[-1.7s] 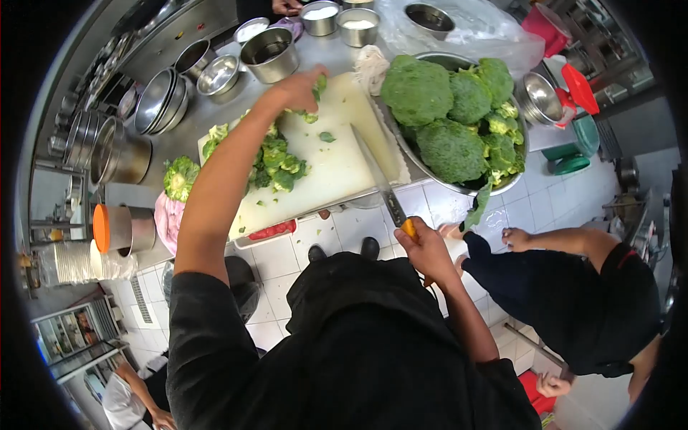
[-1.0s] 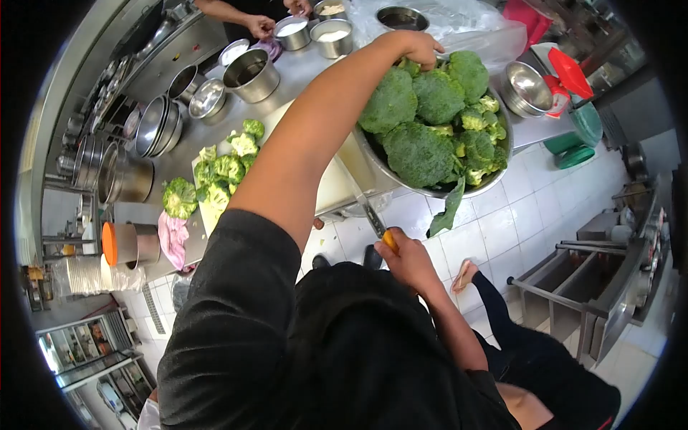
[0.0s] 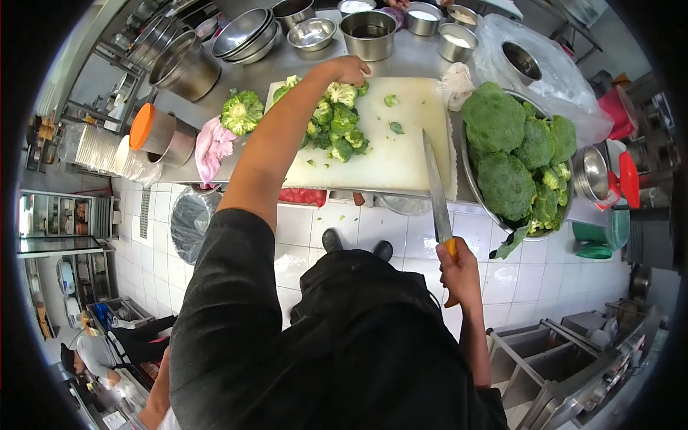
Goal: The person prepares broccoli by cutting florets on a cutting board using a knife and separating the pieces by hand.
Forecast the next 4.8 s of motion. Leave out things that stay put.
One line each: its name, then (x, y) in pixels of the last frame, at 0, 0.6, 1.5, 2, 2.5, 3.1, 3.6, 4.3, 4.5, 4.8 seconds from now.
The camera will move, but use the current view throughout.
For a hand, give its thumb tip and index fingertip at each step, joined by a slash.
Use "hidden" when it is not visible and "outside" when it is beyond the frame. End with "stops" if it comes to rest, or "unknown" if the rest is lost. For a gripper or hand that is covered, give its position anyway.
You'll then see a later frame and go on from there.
knife with orange handle: (441, 215) (451, 235) (450, 232) (437, 228) (422, 247) (434, 237) (388, 207) (332, 211) (312, 225) (292, 231)
broccoli floret: (360, 87) (408, 123) (411, 143) (409, 141) (478, 74) hidden hidden hidden hidden hidden
broccoli floret: hidden (285, 98) (285, 98) (285, 98) (285, 98) (285, 98) (285, 98) (261, 94) (258, 133) (260, 151)
left hand: (356, 83)/(368, 73) (404, 126)/(399, 112) (404, 154)/(408, 139) (402, 155)/(406, 142) (484, 81)/(477, 65) (527, 96)/(522, 83) (257, 135)/(254, 118) (259, 101)/(260, 88) (254, 144)/(255, 129) (255, 162)/(255, 149)
right hand: (439, 246)/(442, 247) (454, 271)/(462, 267) (457, 264)/(467, 261) (441, 261)/(453, 255) (416, 284)/(429, 282) (428, 267)/(434, 275) (385, 237)/(391, 248) (319, 253)/(331, 255) (306, 273)/(322, 268) (291, 266)/(308, 256)

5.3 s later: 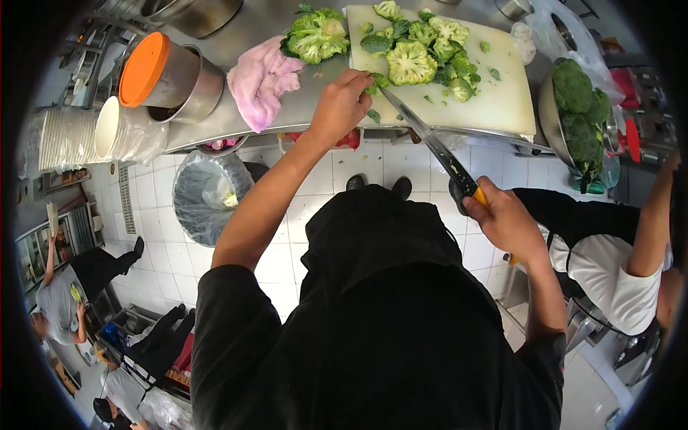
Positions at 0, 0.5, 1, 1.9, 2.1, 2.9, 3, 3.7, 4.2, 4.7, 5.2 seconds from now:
knife with orange handle: (451, 167) (454, 178) (485, 180) (502, 160) (504, 164) (534, 174) (541, 177) (546, 177) (537, 172) (535, 179) (534, 186)
broccoli floret: (377, 83) (370, 79) (589, 108) hidden hidden hidden hidden hidden hidden hidden hidden
broccoli floret: (421, 33) (421, 33) (421, 33) (421, 33) (421, 33) (492, 35) (506, 60) (513, 95) (515, 95) (558, 77) (627, 143)
left hand: (365, 93)/(372, 77) (360, 89)/(363, 74) (582, 113)/(581, 98) outside (405, 1)/outside (492, 27)/(486, 21) (507, 53)/(502, 44) (511, 91)/(509, 83) (509, 93)/(508, 85) (544, 59)/(546, 60) (625, 135)/(626, 129)
right hand: (468, 200)/(478, 194) (469, 210)/(481, 208) (492, 212)/(496, 210) (513, 196)/(512, 195) (511, 199)/(511, 199) (535, 207)/(539, 209) (543, 207)/(548, 208) (549, 204)/(553, 202) (539, 195)/(543, 195) (539, 207)/(538, 205) (535, 208)/(531, 205)

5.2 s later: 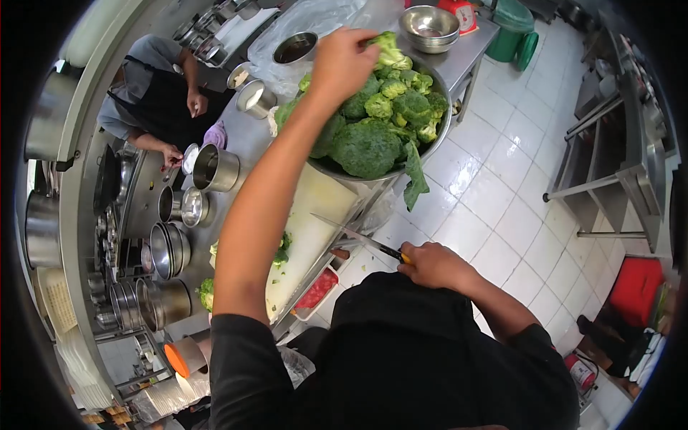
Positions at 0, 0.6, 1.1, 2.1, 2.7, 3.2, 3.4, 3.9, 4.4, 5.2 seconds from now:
knife with orange handle: (385, 248) (378, 244) (380, 230) (388, 240) (378, 229) (370, 232) (368, 230) (369, 233) (372, 234) (369, 249)
small broccoli piece: (265, 192) (265, 192) (295, 157) (392, 63) hidden hidden hidden hidden hidden hidden
broccoli floret: hidden hidden (276, 257) (276, 257) (276, 257) (276, 257) (276, 257) (276, 257) (281, 233) (291, 223)
left hand: (375, 48)/(372, 35) (397, 87)/(390, 80) (267, 200)/(270, 179) (382, 65)/(382, 57) (221, 209)/(214, 199) (197, 265)/(188, 253) (192, 277)/(182, 271) (255, 263)/(248, 239) (281, 244)/(275, 218) (291, 236)/(284, 221)
right hand: (401, 269)/(409, 257) (399, 263)/(408, 251) (403, 251)/(413, 244) (403, 264)/(415, 252) (395, 250)/(407, 248) (387, 251)/(396, 249) (386, 253)/(397, 251) (388, 256)/(401, 256) (389, 255)/(401, 254) (397, 267)/(408, 258)

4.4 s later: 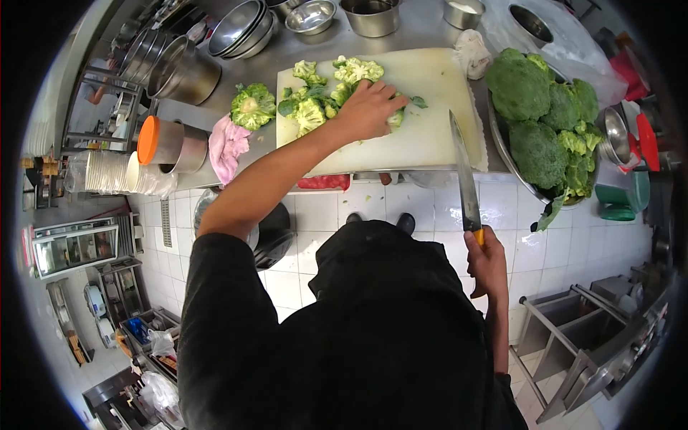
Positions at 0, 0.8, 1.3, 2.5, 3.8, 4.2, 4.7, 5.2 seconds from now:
knife with orange handle: (470, 204) (462, 214) (457, 201) (461, 200) (570, 222) (576, 208) (502, 200) (473, 195)
broccoli floret: (394, 118) (412, 120) (415, 120) hidden (569, 80) (553, 73) hidden hidden
left hand: (383, 126)/(404, 103) (401, 130)/(409, 113) (404, 134)/(409, 119) (388, 111)/(407, 90) (568, 86)/(573, 71) (573, 74)/(566, 57) (397, 13)/outside (434, 44)/(436, 30)
right hand: (468, 233)/(472, 241) (470, 251)/(481, 251) (461, 235)/(474, 233) (461, 228)/(467, 234) (552, 253)/(545, 248) (559, 238)/(551, 239) (493, 241)/(490, 241) (472, 236)/(473, 238)

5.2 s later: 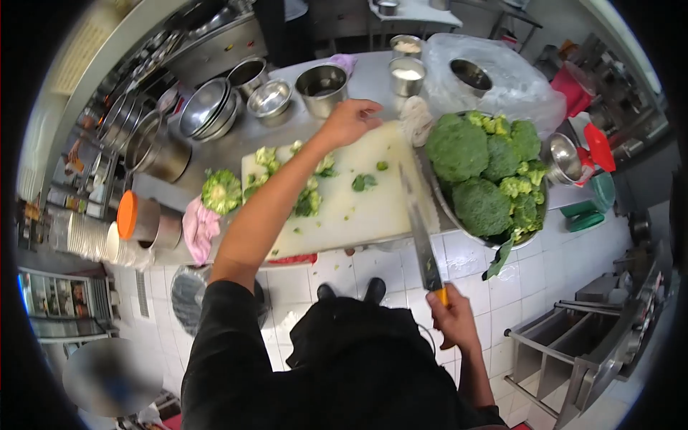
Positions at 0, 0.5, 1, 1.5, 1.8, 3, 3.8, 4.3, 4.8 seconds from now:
knife with orange handle: (426, 258) (429, 286) (432, 276) (425, 268) (422, 273) (419, 271) (414, 240) (387, 240) (394, 240)
large pale broccoli floret: (315, 155) (315, 155) hidden hidden hidden hidden (320, 157) (342, 170) (336, 182)
left hand: (378, 122)/(379, 108) (473, 113)/(467, 117) (463, 129)/(465, 137) (470, 108)/(472, 107) (485, 118)/(492, 119) (534, 205)/(540, 200) (311, 165)/(311, 137) (339, 168)/(327, 152) (335, 184)/(326, 166)
right hand: (429, 295)/(431, 296) (428, 320)/(435, 320) (436, 303)/(438, 306) (430, 302)/(433, 302) (427, 299)/(429, 305) (424, 299)/(429, 294) (420, 269)/(423, 275) (387, 259)/(397, 263) (396, 262)/(405, 262)

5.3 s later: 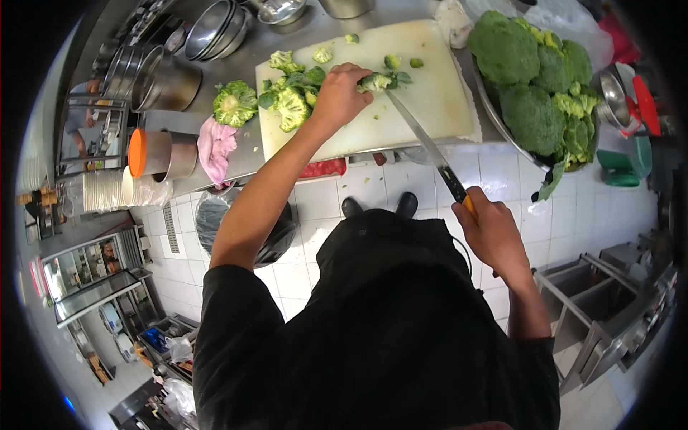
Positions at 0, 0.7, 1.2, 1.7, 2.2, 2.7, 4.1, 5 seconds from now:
knife with orange handle: (446, 172) (437, 159) (462, 176) (434, 179) (436, 169) (433, 168) (478, 186) (423, 177)
large pale broccoli floret: (374, 82) (378, 91) (353, 114) (355, 109) (350, 107) (359, 105) hidden hidden
left hand: (368, 93)/(369, 73) (374, 104)/(377, 88) (354, 130)/(344, 112) (353, 122)/(347, 108) (347, 116)/(347, 102) (357, 110)/(360, 93) (357, 140)/(343, 98) (291, 113)/(293, 80)
right hand: (459, 206)/(469, 202) (442, 177)/(456, 182) (474, 213)/(487, 211) (448, 209)/(460, 205) (443, 176)/(451, 186) (438, 187)/(452, 185) (481, 215)/(489, 220) (435, 205)/(446, 205)

